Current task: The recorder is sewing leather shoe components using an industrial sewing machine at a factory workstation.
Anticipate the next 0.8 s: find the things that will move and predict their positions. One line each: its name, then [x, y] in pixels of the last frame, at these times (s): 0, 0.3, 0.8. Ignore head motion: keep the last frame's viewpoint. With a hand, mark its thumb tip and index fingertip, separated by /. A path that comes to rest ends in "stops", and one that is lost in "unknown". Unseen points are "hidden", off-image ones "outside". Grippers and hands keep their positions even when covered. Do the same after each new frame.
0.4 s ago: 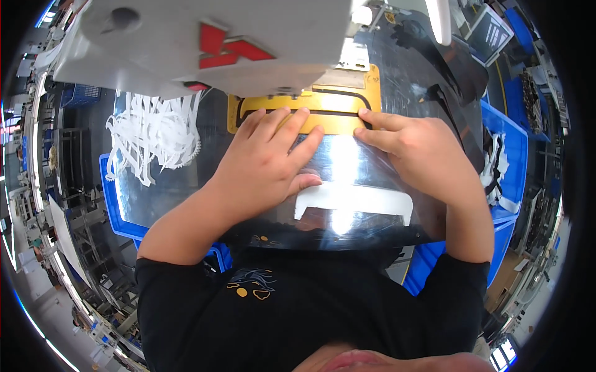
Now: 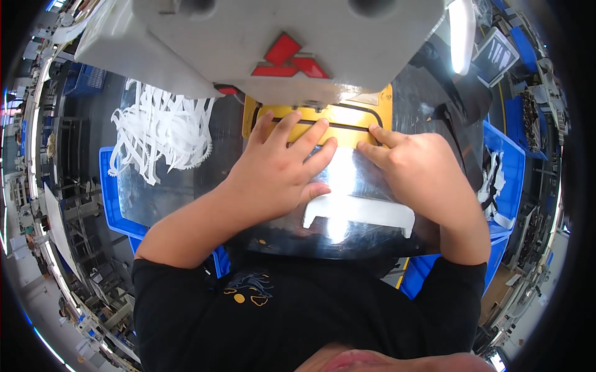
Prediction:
right hand: [389, 162]/[374, 149] [384, 164]/[367, 147] [375, 162]/[364, 144]

